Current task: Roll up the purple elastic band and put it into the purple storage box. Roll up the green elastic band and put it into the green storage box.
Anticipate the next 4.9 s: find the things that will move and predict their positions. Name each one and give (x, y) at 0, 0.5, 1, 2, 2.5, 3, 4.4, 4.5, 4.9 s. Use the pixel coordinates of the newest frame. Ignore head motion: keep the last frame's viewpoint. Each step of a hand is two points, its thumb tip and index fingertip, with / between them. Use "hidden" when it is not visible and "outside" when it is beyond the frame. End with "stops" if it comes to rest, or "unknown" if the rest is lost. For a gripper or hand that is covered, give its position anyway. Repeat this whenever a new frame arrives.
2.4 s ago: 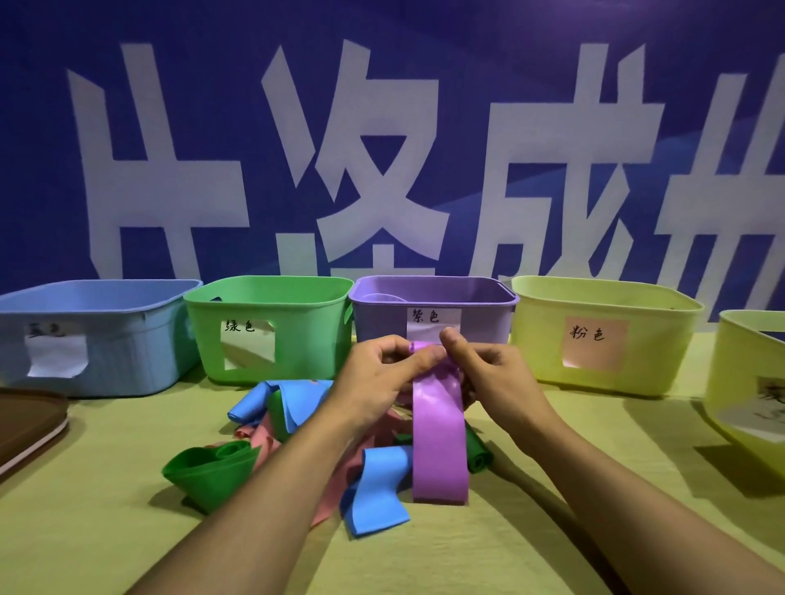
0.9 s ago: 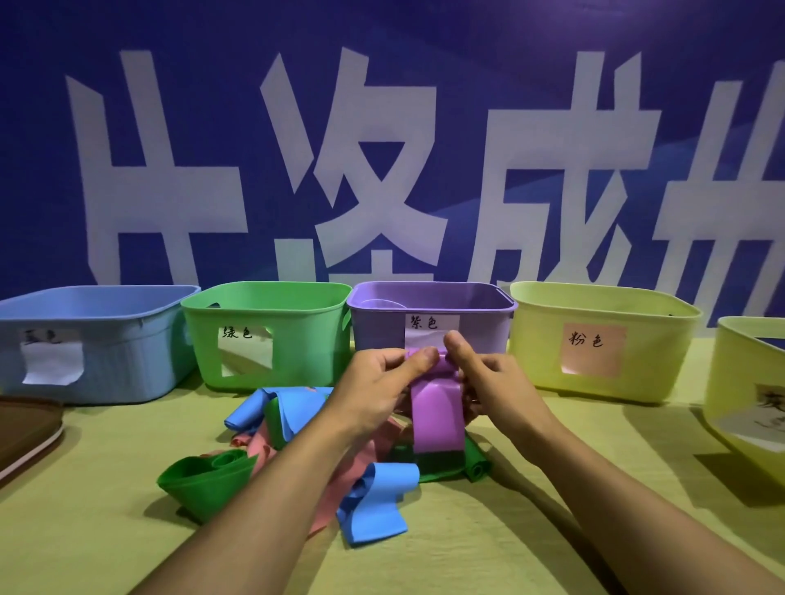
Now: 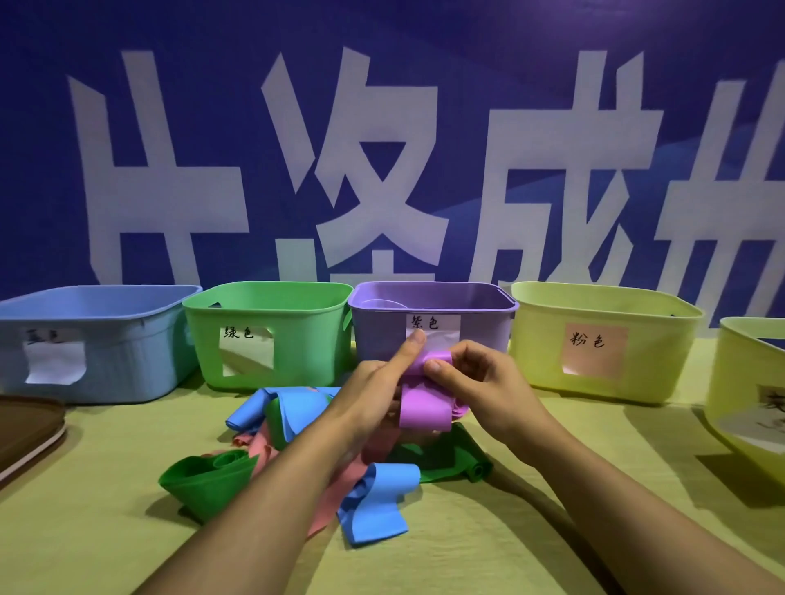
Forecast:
purple elastic band: (426, 395) (430, 384) (439, 385) (431, 365) (420, 363) (432, 335) (433, 297) (430, 303) hidden
left hand: (426, 327)/(440, 379) (438, 341)/(441, 371) (442, 372)/(448, 382) (422, 335)/(434, 376) (428, 346)/(437, 373) (434, 330)/(430, 337) (446, 293)/(430, 300) (442, 290)/(429, 295) (451, 272)/(445, 279)
right hand: (430, 367)/(434, 372) (449, 332)/(432, 383) (443, 338)/(431, 390) (431, 364)/(425, 351) (439, 351)/(422, 355) (446, 340)/(428, 337) (471, 335)/(468, 344) (468, 336)/(468, 344) (457, 344)/(463, 353)

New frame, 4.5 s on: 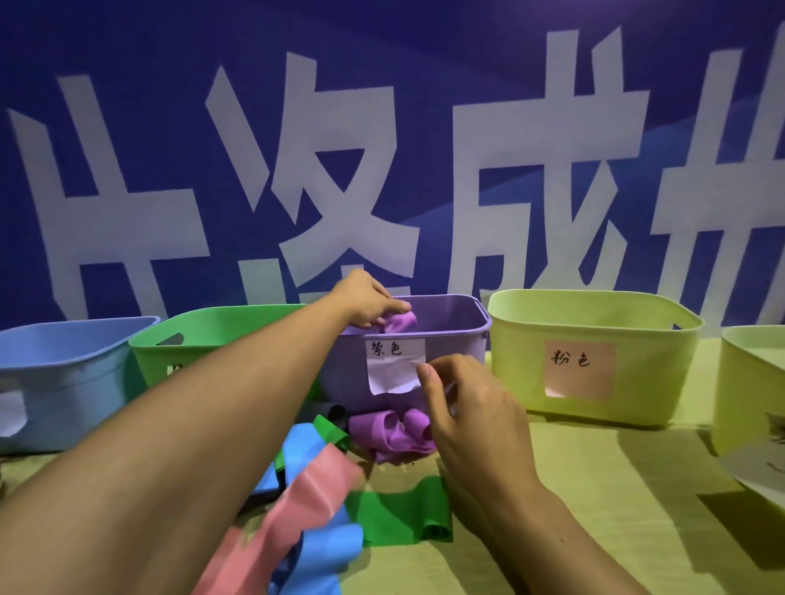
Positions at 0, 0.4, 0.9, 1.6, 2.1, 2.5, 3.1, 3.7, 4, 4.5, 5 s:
green elastic band: (402, 514) (402, 514) (398, 530) (397, 448) (399, 431) (375, 439) (397, 437) (395, 421) (407, 412) (338, 354) (312, 327)
left hand: (410, 308)/(397, 314) (402, 296)/(399, 302) (390, 386)/(389, 394) (380, 372)/(389, 423) (349, 346)/(389, 412) (367, 390)/(371, 359) (372, 373)/(366, 377) (366, 356)/(363, 345) (379, 320)/(376, 308) (331, 227)/(338, 216) (251, 199)/(254, 183)
right hand: (422, 369)/(426, 376) (413, 378)/(421, 386) (370, 523)/(384, 487) (388, 415)/(403, 407) (391, 398)/(403, 385) (412, 369)/(399, 365) (391, 382)/(370, 370) (403, 373)/(396, 348) (430, 350)/(386, 353) (367, 438)/(364, 425) (377, 475)/(373, 446)

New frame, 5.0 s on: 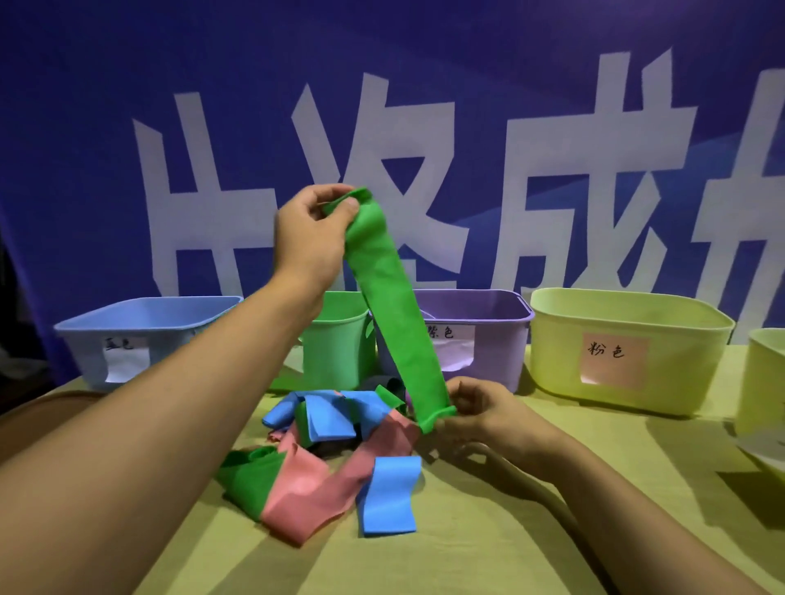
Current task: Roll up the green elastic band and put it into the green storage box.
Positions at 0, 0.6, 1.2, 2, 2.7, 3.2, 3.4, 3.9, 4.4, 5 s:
green elastic band: (392, 307) (327, 295) (428, 382) (468, 402) (454, 377) (438, 417) (441, 429) (446, 455) (449, 461) (447, 461)
left hand: (353, 203)/(356, 191) (332, 231)/(336, 222) (435, 267)/(441, 256) (444, 283)/(454, 291) (456, 275)/(456, 272) (428, 301)/(428, 297) (432, 326)/(432, 320) (437, 364)/(439, 349) (426, 372)/(435, 355) (435, 361)/(439, 370)
right hand: (437, 430)/(432, 409) (450, 360)/(441, 380) (476, 332)/(428, 357) (458, 339)/(464, 309) (452, 351)/(447, 329) (428, 452)/(417, 455) (434, 414)/(422, 402) (462, 348)/(450, 345) (451, 366)/(448, 359) (448, 373)/(446, 359)

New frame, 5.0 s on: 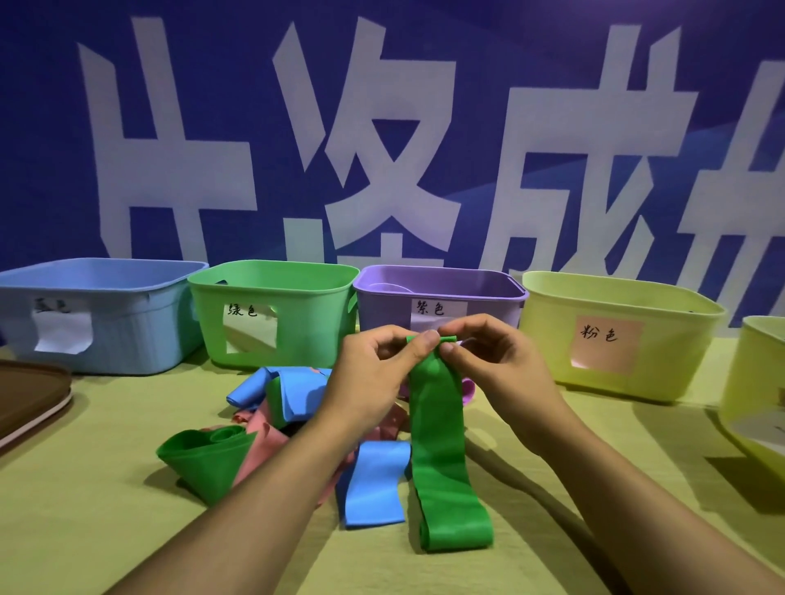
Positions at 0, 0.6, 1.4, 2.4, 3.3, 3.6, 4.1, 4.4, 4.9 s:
green elastic band: (439, 444) (435, 443) (441, 439) (448, 437) (432, 432) (437, 432) (436, 426) (434, 409) (431, 397)
left hand: (430, 336)/(432, 346) (433, 351)/(431, 336) (425, 336)/(430, 347) (431, 362)/(429, 343) (420, 340)/(424, 349) (431, 347)/(428, 345) (431, 360)/(423, 347) (433, 347)/(428, 343) (427, 336)/(430, 351)
right hand: (443, 349)/(441, 334) (450, 329)/(443, 356) (447, 340)/(442, 336) (447, 330)/(442, 363) (442, 353)/(438, 342) (450, 329)/(440, 363) (441, 351)/(436, 350) (443, 352)/(436, 341) (449, 334)/(439, 334)

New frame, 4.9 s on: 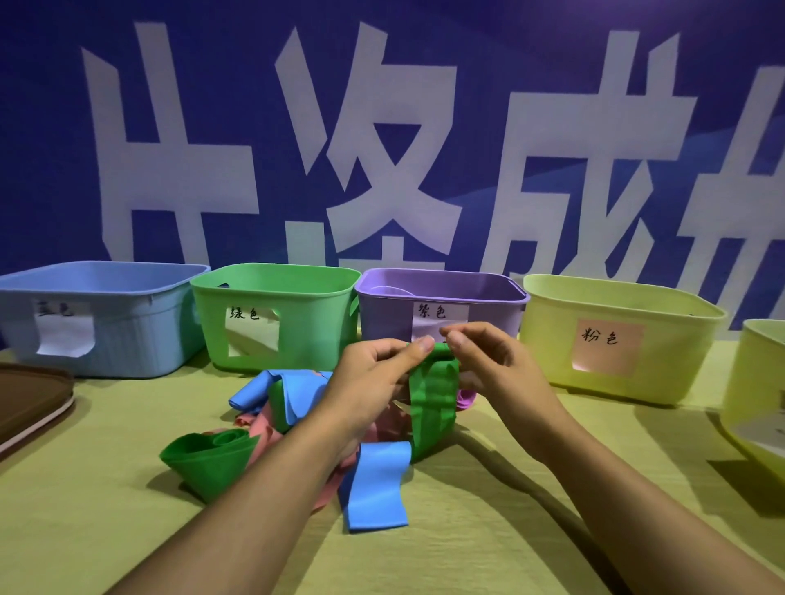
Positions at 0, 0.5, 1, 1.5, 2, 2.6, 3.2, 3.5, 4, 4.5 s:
green elastic band: (433, 400) (438, 399) (433, 383) (431, 388) (432, 387) (437, 389) (432, 386) (432, 385) (437, 387) (429, 382)
left hand: (429, 339)/(433, 355) (436, 360)/(433, 348) (429, 334)/(439, 357) (434, 328)/(438, 359) (431, 349)/(437, 360) (436, 342)/(441, 360) (428, 332)/(441, 371) (431, 334)/(444, 365) (435, 345)/(440, 365) (432, 341)/(436, 367)
right hand: (452, 338)/(441, 337) (447, 338)/(441, 365) (445, 351)/(438, 344) (440, 353)/(436, 348) (448, 337)/(435, 356) (443, 352)/(439, 344) (435, 363)/(436, 345) (446, 338)/(432, 356) (441, 344)/(434, 358) (438, 356)/(432, 353)

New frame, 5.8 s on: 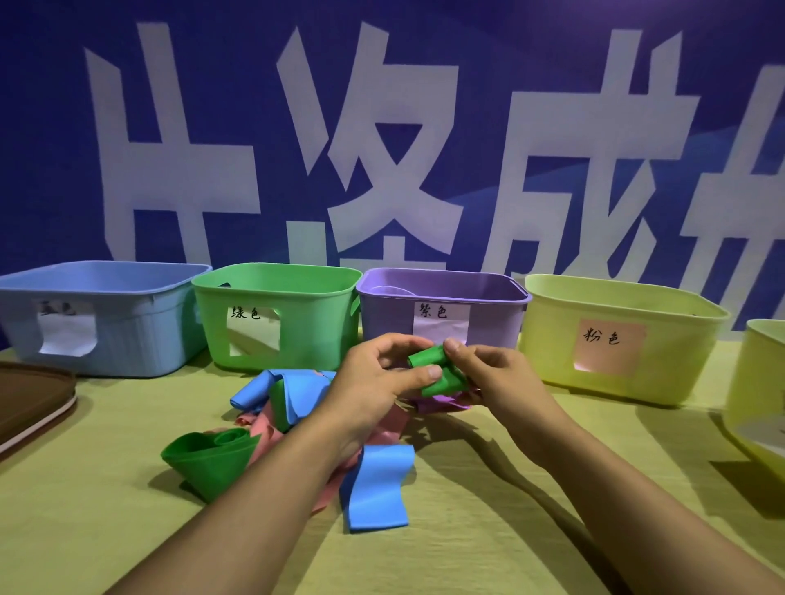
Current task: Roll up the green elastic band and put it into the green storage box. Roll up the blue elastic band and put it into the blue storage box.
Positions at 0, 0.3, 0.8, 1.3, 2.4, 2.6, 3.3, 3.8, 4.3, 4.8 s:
green elastic band: (438, 372) (431, 369) (430, 365) (436, 375) (420, 336) (418, 339) (337, 263) hidden hidden hidden
left hand: (437, 375)/(429, 349) (421, 334)/(429, 350) (426, 341)/(438, 366) (444, 363)/(438, 367) (423, 346)/(421, 334) (417, 345)/(417, 335) (346, 259)/(333, 258) (333, 274)/(320, 273) (367, 358)/(365, 353) (384, 517)/(376, 482)
right hand: (448, 340)/(432, 362) (441, 350)/(429, 361) (445, 352)/(428, 352) (443, 338)/(443, 377) (433, 353)/(415, 351) (429, 352)/(420, 352) (408, 372)/(416, 344) (403, 373)/(409, 350) (374, 408)/(372, 408) (382, 451)/(388, 445)

